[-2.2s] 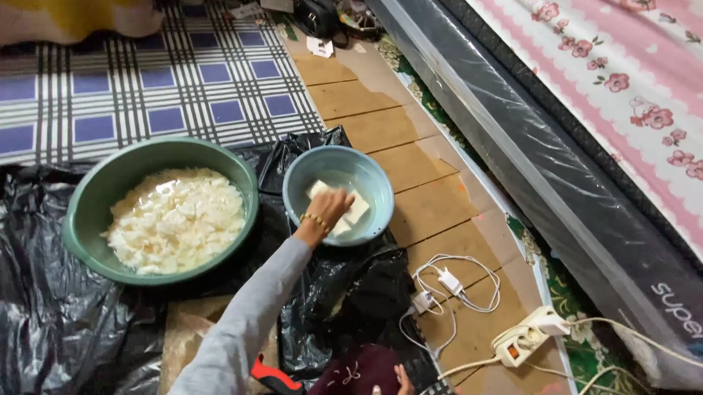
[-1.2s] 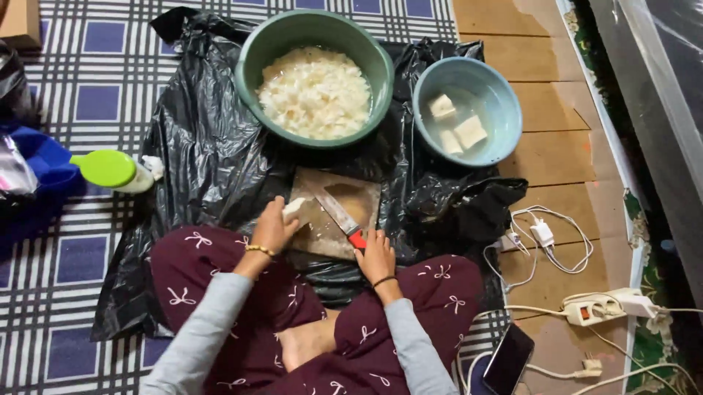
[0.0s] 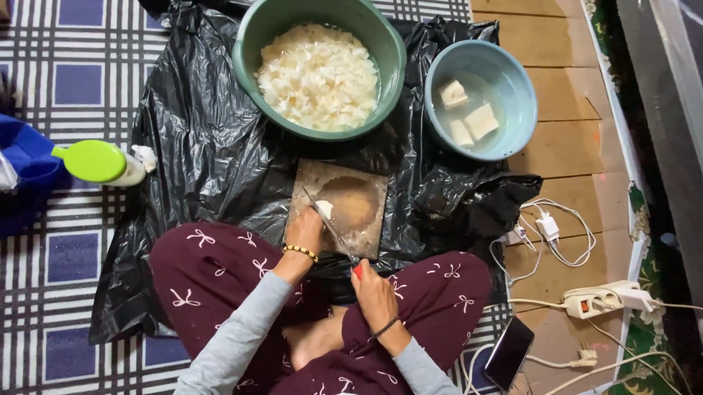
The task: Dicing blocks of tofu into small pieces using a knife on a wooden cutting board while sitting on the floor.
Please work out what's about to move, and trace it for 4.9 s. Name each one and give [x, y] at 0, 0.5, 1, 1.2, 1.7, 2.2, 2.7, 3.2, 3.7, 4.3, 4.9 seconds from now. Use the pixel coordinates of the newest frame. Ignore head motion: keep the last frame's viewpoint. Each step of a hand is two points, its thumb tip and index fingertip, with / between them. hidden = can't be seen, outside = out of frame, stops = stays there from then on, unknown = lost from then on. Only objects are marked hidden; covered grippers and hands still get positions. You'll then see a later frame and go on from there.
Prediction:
red-handled kitchen knife: [339, 240] [336, 229] [332, 214] [340, 243] [329, 213] [339, 243] [322, 200] [336, 239] [324, 200] [336, 235] [321, 199]
right hand: [354, 275]/[363, 270] [347, 256]/[354, 254] [344, 240]/[353, 241] [347, 265]/[356, 263] [336, 236]/[345, 235] [345, 265]/[355, 264] [333, 227]/[341, 223] [344, 267]/[353, 264] [334, 222]/[341, 222] [342, 260]/[350, 255] [332, 224]/[339, 217]

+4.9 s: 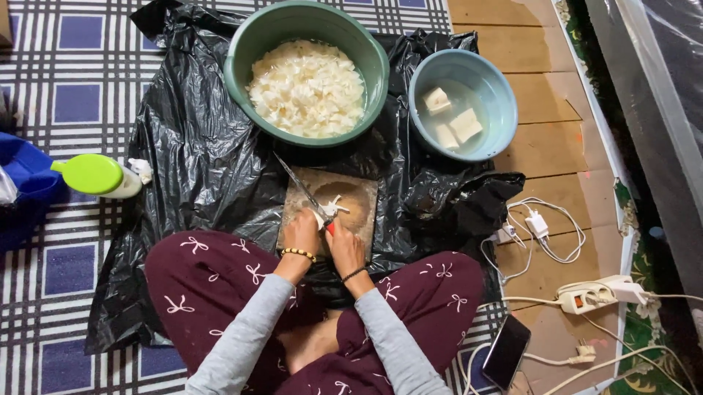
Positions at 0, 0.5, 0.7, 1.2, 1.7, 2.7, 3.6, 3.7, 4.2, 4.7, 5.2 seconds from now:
red-handled kitchen knife: [316, 206] [323, 219] [326, 220] [327, 226] [326, 225] [329, 226] [323, 214] [326, 221] [329, 222] [326, 234] [326, 223]
right hand: [328, 231]/[335, 223] [331, 242]/[340, 242] [334, 242]/[344, 238] [336, 250]/[345, 247] [335, 248]/[344, 245] [338, 249]/[347, 249] [331, 237]/[340, 233] [335, 245]/[344, 242] [336, 244]/[346, 243] [334, 257]/[344, 253] [335, 247]/[344, 244]

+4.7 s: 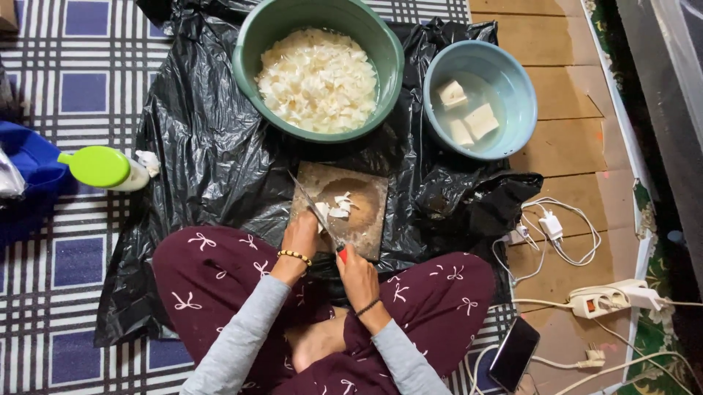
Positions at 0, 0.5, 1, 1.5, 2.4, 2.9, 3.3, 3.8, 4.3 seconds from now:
red-handled kitchen knife: [330, 233] [330, 221] [333, 231] [331, 229] [327, 209] [337, 247] [326, 214] [332, 225] [331, 230]
right hand: [338, 256]/[347, 253] [339, 246]/[347, 243] [340, 256]/[349, 251] [338, 253]/[347, 248] [333, 229]/[343, 228] [344, 269]/[353, 265] [335, 238]/[343, 237] [338, 249]/[347, 248] [340, 252]/[347, 249]

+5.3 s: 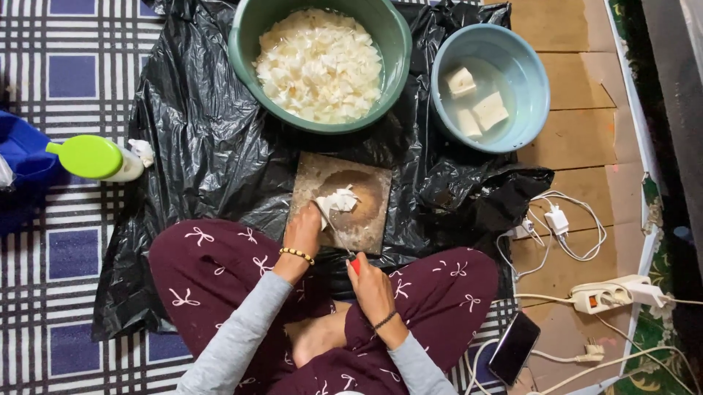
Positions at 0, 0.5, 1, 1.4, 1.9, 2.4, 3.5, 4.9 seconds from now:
red-handled kitchen knife: [342, 245] [326, 200] [340, 245] [331, 231] [326, 201] [341, 241] stops
right hand: [348, 266]/[357, 265] [334, 219]/[341, 216] [349, 269]/[360, 269] [340, 256]/[348, 252] [335, 221]/[343, 220] [347, 263]/[356, 261] stops

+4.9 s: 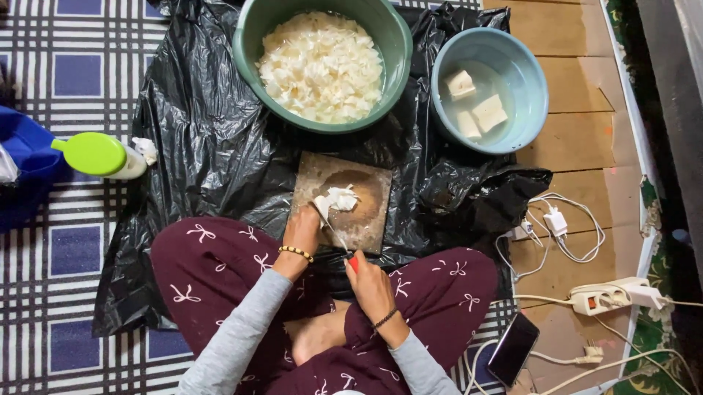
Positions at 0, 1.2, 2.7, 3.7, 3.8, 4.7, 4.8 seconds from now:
red-handled kitchen knife: [339, 241] [330, 208] [326, 206] [337, 239] [339, 239] [326, 202] [324, 202]
right hand: [348, 264]/[356, 263] [339, 232]/[347, 229] [334, 232]/[342, 227] [345, 263]/[353, 263] [346, 261]/[354, 261] [334, 227]/[342, 224] [332, 225]/[341, 222]

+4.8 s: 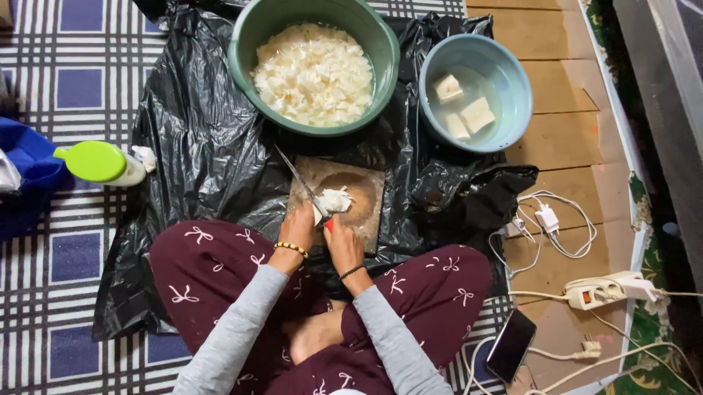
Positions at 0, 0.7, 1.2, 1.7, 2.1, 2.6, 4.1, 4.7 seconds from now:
red-handled kitchen knife: [317, 204] [325, 222] [324, 218] [322, 212] [323, 211] [330, 236] [331, 239] [326, 219]
right hand: [326, 227]/[335, 223] [333, 245]/[342, 243] [332, 242]/[340, 240] [329, 237]/[337, 235] [330, 234]/[339, 232] [335, 257]/[345, 259] [338, 260]/[347, 261] [333, 246]/[342, 240]

